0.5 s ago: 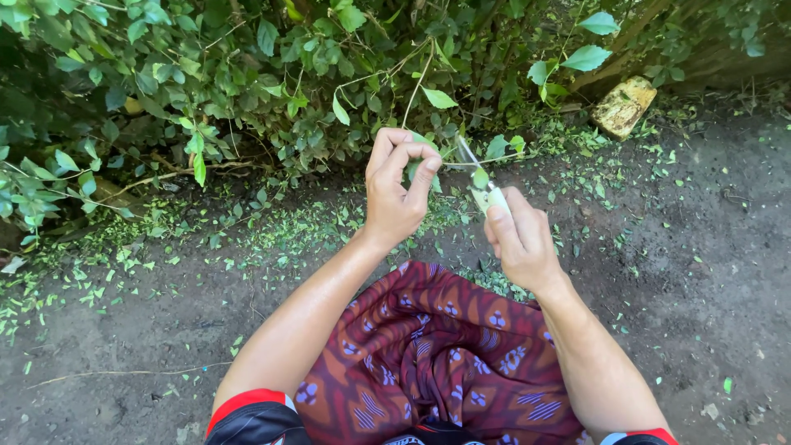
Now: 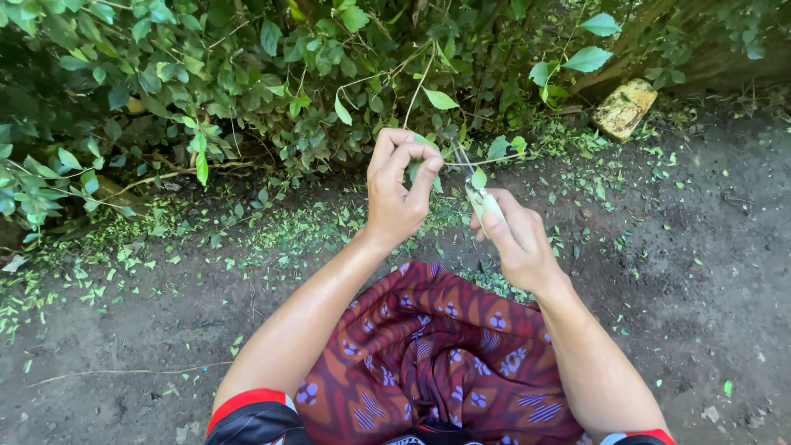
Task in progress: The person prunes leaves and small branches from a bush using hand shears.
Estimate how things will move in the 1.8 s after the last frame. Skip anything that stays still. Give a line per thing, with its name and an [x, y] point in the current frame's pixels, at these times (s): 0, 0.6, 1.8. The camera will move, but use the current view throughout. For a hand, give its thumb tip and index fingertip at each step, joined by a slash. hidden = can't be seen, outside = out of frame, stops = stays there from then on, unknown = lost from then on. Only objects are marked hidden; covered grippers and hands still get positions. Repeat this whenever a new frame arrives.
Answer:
pale green pruning shears: [483, 198] [488, 192] [538, 176]
thin leafy twig: [444, 163] [445, 163] [483, 190]
left hand: [437, 160]/[433, 159] [439, 161]/[433, 160] [469, 196]/[474, 186]
right hand: [487, 212]/[475, 201] [491, 205]/[485, 213] [552, 197]/[500, 186]

